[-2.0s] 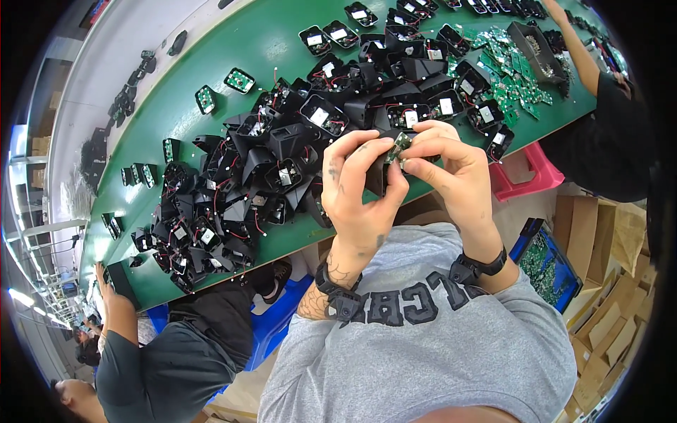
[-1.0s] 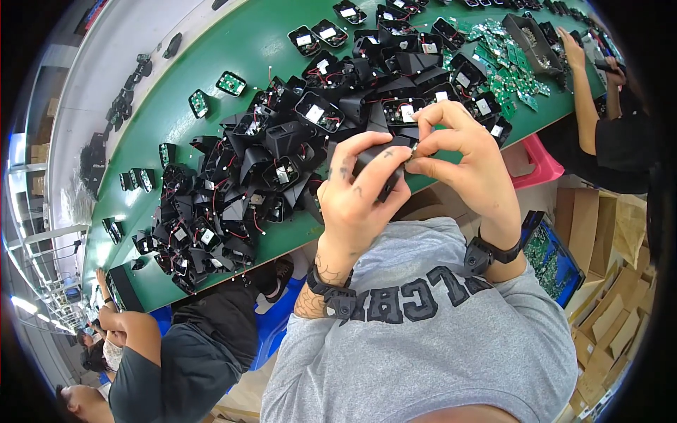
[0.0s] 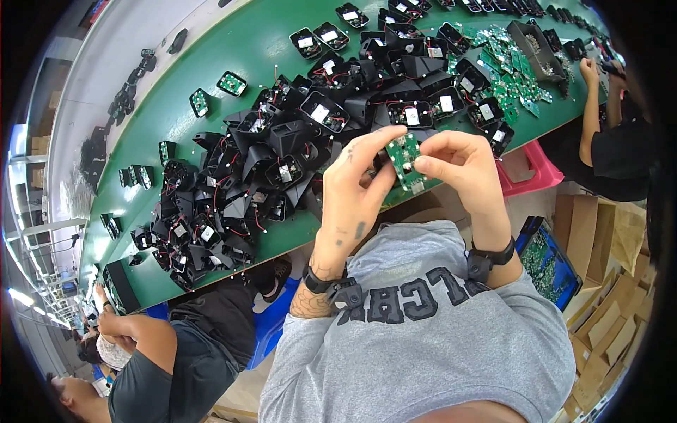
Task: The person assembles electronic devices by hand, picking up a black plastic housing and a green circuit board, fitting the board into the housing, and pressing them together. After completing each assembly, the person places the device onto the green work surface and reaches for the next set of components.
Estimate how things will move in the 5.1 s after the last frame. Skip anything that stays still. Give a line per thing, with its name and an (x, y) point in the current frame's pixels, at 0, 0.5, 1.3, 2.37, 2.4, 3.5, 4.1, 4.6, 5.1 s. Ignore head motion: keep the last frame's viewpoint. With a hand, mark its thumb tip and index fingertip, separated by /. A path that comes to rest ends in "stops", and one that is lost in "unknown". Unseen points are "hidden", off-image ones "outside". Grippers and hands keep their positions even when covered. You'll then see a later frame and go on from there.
black plastic housing: (385, 164) (405, 158) (418, 160) (432, 149) (432, 151) (254, 63) (249, 66) (239, 74) (239, 74)
green circuit board: (406, 163) (408, 159) (417, 160) (432, 148) (432, 150) (254, 61) (250, 64) (239, 73) (239, 73)
black plastic housing: (306, 43) (306, 43) (306, 43) (306, 43) (306, 43) (306, 43) (269, 41) (370, 146) (362, 151)
green circuit board: hidden hidden hidden hidden hidden hidden (521, 89) (417, 143) (400, 159)
left hand: (393, 170)/(396, 133) (403, 170)/(392, 126) (417, 178)/(397, 130) (425, 180)/(404, 125) (425, 180)/(402, 125) (254, 70)/(244, 58) (275, 43)/(263, 39) (369, 140)/(372, 114) (368, 140)/(367, 116)
right hand: (418, 165)/(419, 156) (418, 167)/(428, 146) (414, 163)/(404, 127) (424, 152)/(404, 121) (423, 154)/(403, 123) (533, 70)/(537, 71) (533, 102)/(527, 93) (429, 147)/(416, 137) (421, 167)/(416, 152)

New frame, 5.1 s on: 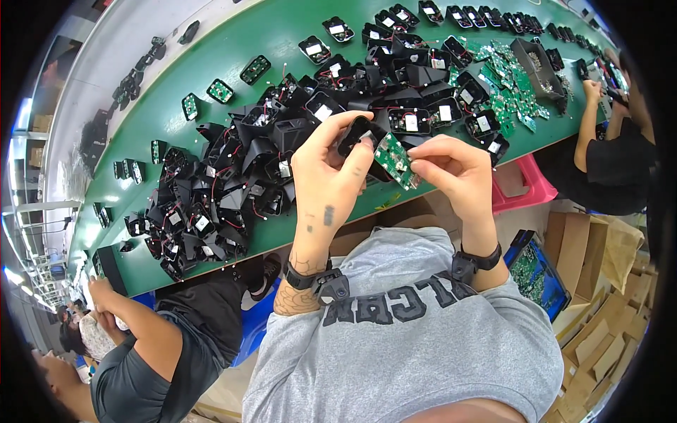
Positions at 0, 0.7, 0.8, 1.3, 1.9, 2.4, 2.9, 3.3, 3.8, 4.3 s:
black plastic housing: (363, 146) (367, 143) (368, 143) (368, 144) (369, 142) (372, 144) (368, 143) (365, 143) (383, 150) (384, 152)
green circuit board: (397, 161) (399, 155) (399, 153) (400, 144) (400, 143) (403, 144) (399, 145) (399, 144) (407, 148) (407, 151)
left hand: (368, 139)/(369, 117) (388, 148)/(375, 123) (387, 145)/(374, 121) (386, 146)/(373, 121) (386, 143)/(372, 119) (383, 139)/(372, 119) unknown
right hand: (416, 169)/(413, 155) (424, 165)/(417, 153) (421, 167)/(416, 154) (412, 157)/(409, 143) (415, 144)/(420, 128) (411, 153)/(415, 142) (410, 151)/(414, 137) (409, 153)/(413, 141) (411, 156)/(417, 147) (417, 154)/(415, 134)

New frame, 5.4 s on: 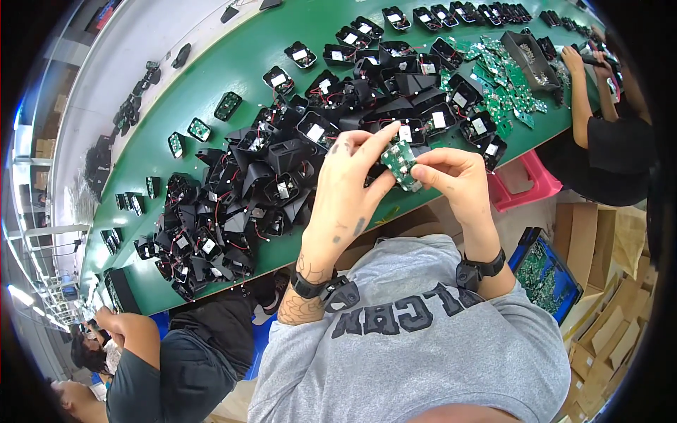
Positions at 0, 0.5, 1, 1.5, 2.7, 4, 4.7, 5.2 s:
black plastic housing: (378, 164) (384, 160) (397, 152) (402, 156) (405, 159) (223, 96) (226, 116) (226, 116)
green circuit board: (402, 163) (398, 160) (413, 144) (405, 154) (405, 158) (223, 93) (226, 115) (226, 115)
black plastic housing: (278, 80) (278, 80) (278, 80) (278, 80) (278, 80) (278, 80) (230, 63) (367, 169)
green circuit board: hidden hidden hidden hidden hidden hidden (541, 127) (422, 203)
left hand: (390, 174)/(389, 127) (394, 168)/(386, 125) (401, 165)/(389, 120) (391, 159)/(389, 119) (411, 172)/(392, 122) (226, 103)/(214, 88) (231, 64)/(224, 57) (361, 155)/(362, 136)
right hand: (413, 173)/(412, 164) (413, 170)/(415, 155) (418, 165)/(421, 153) (422, 159)/(424, 134) (417, 165)/(416, 129) (524, 126)/(530, 117) (544, 132)/(549, 118) (432, 186)/(422, 164)

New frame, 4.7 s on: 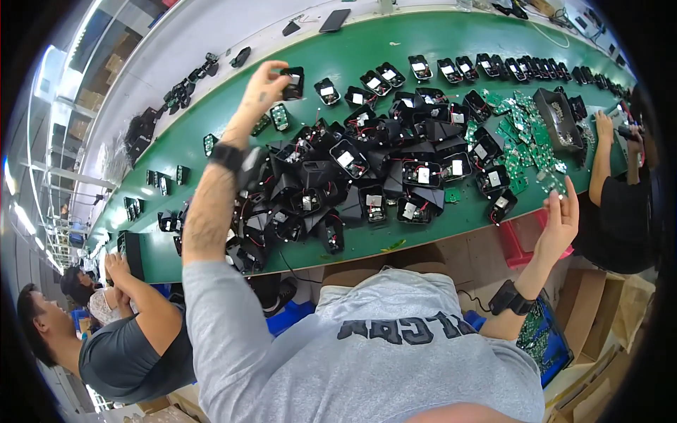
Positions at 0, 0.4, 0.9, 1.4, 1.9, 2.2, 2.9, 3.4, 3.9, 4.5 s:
black plastic housing: (291, 82) (381, 194) (387, 211) (394, 210) (392, 201) (393, 199) (388, 195) (398, 201) stops
green circuit board: (554, 188) (424, 235) (406, 236) (410, 222) (405, 206) (410, 200) (403, 196) (415, 200) (420, 203) (411, 206)
left hand: (290, 78)/(285, 69) (381, 183)/(386, 168) (389, 200)/(393, 181) (395, 215)/(397, 184) (407, 224)/(386, 176) (404, 216)/(381, 175) (402, 211)/(379, 170) (405, 216)/(385, 177) (403, 217)/(388, 184) (410, 219)/(390, 183)
right hand: (556, 193)/(564, 180) (435, 222)/(431, 201) (419, 223)/(416, 202) (420, 213)/(417, 193) (416, 216)/(419, 203) (407, 215)/(401, 214) (414, 217)/(407, 210) (416, 214)/(406, 220) (417, 213)/(406, 213) (414, 211)/(419, 196)

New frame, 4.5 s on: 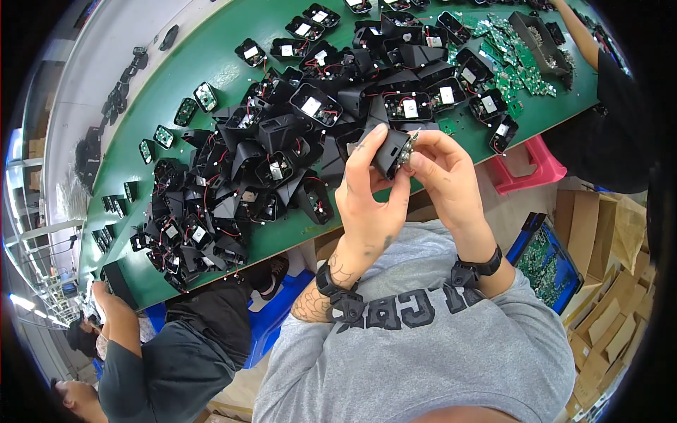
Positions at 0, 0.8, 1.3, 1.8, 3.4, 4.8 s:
black plastic housing: (390, 152) (398, 155) (402, 156) (414, 161) (223, 80) (204, 96)
green circuit board: (406, 151) (408, 162) (406, 159) (414, 161) (224, 79) (203, 95)
black plastic housing: (305, 30) (305, 30) (305, 30) (305, 30) (305, 30) (373, 175)
left hand: (408, 167)/(376, 128) (399, 160)/(392, 119) (407, 176)/(388, 122) (421, 184)/(398, 125) (224, 70)/(204, 62) (346, 166)/(367, 132)
right hand: (412, 157)/(412, 137) (417, 161)/(422, 148) (421, 163)/(429, 159) (420, 159)/(412, 127) (535, 60)/(537, 58) (450, 153)/(443, 130)

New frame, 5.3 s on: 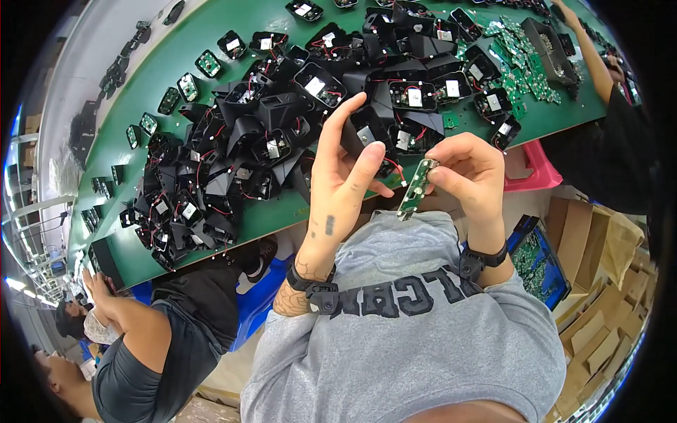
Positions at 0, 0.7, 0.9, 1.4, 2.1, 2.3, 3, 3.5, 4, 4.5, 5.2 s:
black plastic housing: (369, 141) (381, 152) (386, 153) (392, 154) (384, 148) (385, 146) (353, 141) (361, 147) (364, 151) (364, 153) (381, 160)
green circuit board: (417, 189) (422, 168) (424, 160) (402, 161) (399, 152) (399, 146) (384, 133) (391, 138) (397, 146) (393, 147) (414, 157)
left hand: (382, 147)/(358, 97) (387, 152)/(370, 106) (392, 156)/(377, 111) (411, 181)/(389, 117) (407, 175)/(377, 106) (411, 179)/(385, 109) (393, 148)/(362, 115) (399, 154)/(381, 129) (394, 154)/(387, 131) (389, 161)/(388, 137) (392, 178)/(383, 124)
right hand: (430, 173)/(431, 153) (433, 149)/(430, 130) (437, 143)/(435, 125) (418, 153)/(417, 132) (405, 194)/(410, 180) (398, 190)/(406, 178) (403, 144)/(405, 149) (402, 149)/(399, 157) (402, 147)/(397, 159) (399, 151)/(398, 148) (420, 155)/(419, 146)

